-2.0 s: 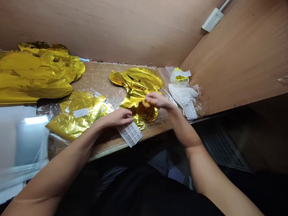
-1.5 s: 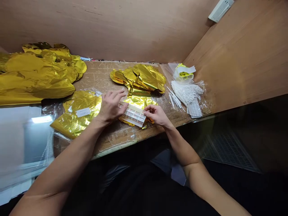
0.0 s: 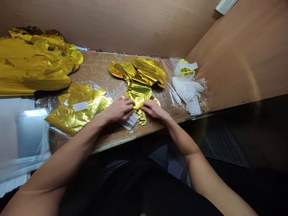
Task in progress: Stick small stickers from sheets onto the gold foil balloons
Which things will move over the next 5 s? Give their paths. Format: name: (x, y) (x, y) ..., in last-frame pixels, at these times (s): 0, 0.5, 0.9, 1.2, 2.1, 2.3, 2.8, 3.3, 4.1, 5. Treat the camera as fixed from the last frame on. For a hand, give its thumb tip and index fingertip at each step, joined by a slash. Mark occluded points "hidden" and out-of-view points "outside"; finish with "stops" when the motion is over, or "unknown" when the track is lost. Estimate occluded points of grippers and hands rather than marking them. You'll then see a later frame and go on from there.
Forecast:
white sticker sheet: (130, 121) (139, 122) (137, 125) (138, 115) (134, 114) (135, 110) (130, 111) (125, 128) (125, 129) (126, 131)
gold foil balloon: (139, 99) (143, 96) (141, 83) (146, 69) (143, 73) (143, 73) (143, 73) (143, 73) (143, 73) hidden
gold foil balloon: hidden hidden (142, 101) (142, 101) (142, 101) (142, 101) (142, 101) (141, 103) (140, 103) (149, 71)
left hand: (134, 111)/(133, 113) (138, 115)/(138, 115) (138, 117)/(136, 118) (137, 107)/(134, 110) (133, 104)/(129, 105) (134, 101)/(131, 101) (132, 101)/(127, 103) (131, 116)/(136, 109) (130, 119)/(136, 113) (134, 120)/(135, 117)
right hand: (141, 109)/(144, 110) (145, 100)/(148, 102) (153, 85)/(155, 86) (148, 88)/(150, 84) (144, 109)/(146, 112) (144, 107)/(146, 110) (147, 109)/(145, 111) (138, 109)/(140, 111) (137, 110)/(142, 110) (164, 64)/(165, 68)

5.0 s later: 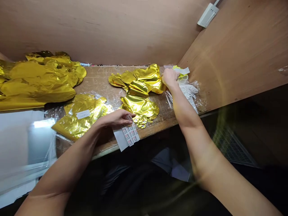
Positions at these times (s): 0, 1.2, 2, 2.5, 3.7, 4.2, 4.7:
white sticker sheet: (126, 134) (133, 118) (135, 119) (133, 119) (117, 132) (118, 141) (122, 139)
gold foil balloon: (140, 108) (140, 108) (140, 108) (140, 108) (138, 108) (138, 107) (151, 76)
left hand: (133, 124)/(135, 121) (133, 108)/(129, 108) (132, 105)/(129, 110) (133, 105)/(129, 109) (125, 122)/(129, 119) (129, 128)/(136, 124) (133, 130)/(128, 129)
right hand: (158, 72)/(159, 76) (142, 112)/(139, 111) (143, 110)/(144, 114) (141, 114)/(139, 115) (137, 116)/(140, 116) (138, 113)/(143, 115) (164, 69)/(163, 75)

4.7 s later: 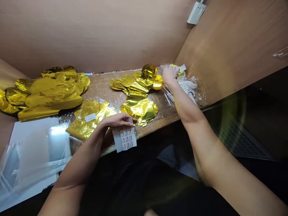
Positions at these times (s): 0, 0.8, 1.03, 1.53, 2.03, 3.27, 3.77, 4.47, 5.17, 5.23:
white sticker sheet: (125, 136) (132, 125) (131, 126) (131, 127) (131, 129) (132, 125) (133, 124) (134, 138) stops
gold foil balloon: (148, 77) (139, 84) (139, 84) (139, 84) (139, 84) hidden hidden hidden hidden hidden
gold foil balloon: (140, 109) (140, 109) (140, 109) (140, 109) (140, 109) (146, 81) (135, 83) stops
left hand: (134, 127)/(130, 127) (128, 113)/(127, 117) (128, 114)/(126, 119) (126, 114)/(126, 120) (127, 114)/(124, 122) (125, 113)/(121, 120) (129, 118)/(128, 119) (129, 126)/(130, 126) stops
right hand: (158, 69)/(159, 75) (135, 116)/(133, 117) (134, 119)/(134, 120) (132, 118)/(131, 119) (133, 117)/(133, 119) (154, 74)/(155, 80) (129, 113)/(129, 115) (142, 114)/(144, 116) (143, 113)/(146, 113) (143, 114)/(145, 113)

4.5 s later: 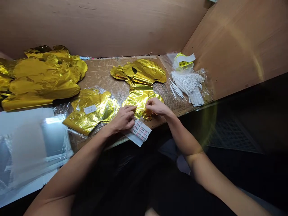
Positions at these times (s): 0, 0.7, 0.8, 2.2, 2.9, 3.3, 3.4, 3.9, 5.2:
white sticker sheet: (138, 132) (138, 132) (138, 132) (138, 120) (139, 121) (138, 122) (138, 122) (139, 133) (137, 117)
gold foil balloon: (142, 101) (141, 101) (142, 101) (141, 71) (141, 71) (141, 71) (141, 71) (141, 71) hidden
gold foil balloon: hidden hidden hidden (143, 99) (143, 99) (143, 99) (143, 99) (143, 101) (144, 73)
left hand: (132, 119)/(134, 119) (132, 120)/(134, 120) (132, 120)/(134, 120) (134, 108)/(132, 111) (134, 107)/(132, 111) (134, 107)/(131, 113) (134, 107)/(131, 113) (138, 117)/(137, 120) (130, 104)/(126, 112)
right hand: (148, 107)/(149, 109) (147, 106)/(151, 106) (147, 107)/(149, 106) (140, 112)/(139, 113) (142, 112)/(141, 113) (142, 114)/(136, 113) (141, 115)/(136, 115) (145, 108)/(144, 110) (144, 108)/(146, 109)

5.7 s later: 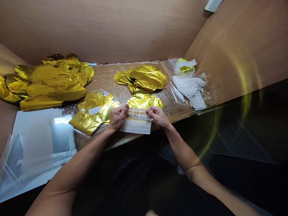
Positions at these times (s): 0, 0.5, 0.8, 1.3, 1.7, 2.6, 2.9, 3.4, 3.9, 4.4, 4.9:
white sticker sheet: (137, 121) (137, 121) (139, 121) (139, 120) (137, 123) (138, 124) (142, 138) (142, 136) (142, 136) (134, 136) (138, 137)
left hand: (130, 105)/(125, 116) (131, 106)/(130, 111) (133, 109)/(130, 110) (136, 110)/(132, 111) (133, 108)/(130, 109) (137, 114)/(134, 111) (141, 124)/(144, 116) (141, 124)/(144, 114) (142, 124)/(145, 115) (139, 126)/(141, 120) (141, 126)/(141, 123)
right hand: (145, 112)/(148, 115) (146, 115)/(151, 117) (147, 116)/(152, 117) (148, 114)/(150, 116) (147, 113)/(150, 119) (149, 116)/(147, 107) (147, 130)/(140, 110) (142, 124)/(139, 110) (145, 115)/(145, 112) (146, 112)/(152, 113) (147, 107)/(151, 110)

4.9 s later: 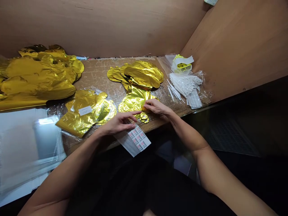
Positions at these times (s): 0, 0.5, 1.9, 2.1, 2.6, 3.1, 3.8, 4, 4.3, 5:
white sticker sheet: (133, 138) (133, 137) (135, 121) (135, 120) (137, 125) (134, 130) (137, 133) (137, 125) (136, 122) (135, 124)
gold foil balloon: (137, 101) (137, 97) (139, 72) (139, 72) (139, 72) (139, 72) (139, 72) hidden hidden hidden
gold foil balloon: hidden hidden (141, 100) (141, 100) (141, 100) (138, 102) (138, 99) (152, 68) (141, 72) (141, 72)
left hand: (136, 126)/(137, 123) (137, 125)/(138, 121) (133, 112)/(133, 112) (134, 112)/(132, 112) (135, 115)/(130, 118) (131, 120)/(135, 116) (135, 123)/(138, 121) (134, 117)/(136, 114) (134, 113)/(132, 111) (131, 109)/(131, 115)
right hand: (143, 106)/(147, 109) (142, 104)/(147, 106) (139, 110)/(140, 112) (139, 110)/(141, 111) (132, 109)/(133, 113) (143, 109)/(147, 112) (144, 102)/(149, 105) (160, 66)/(160, 70) (137, 108)/(137, 109) (133, 111)/(132, 111)

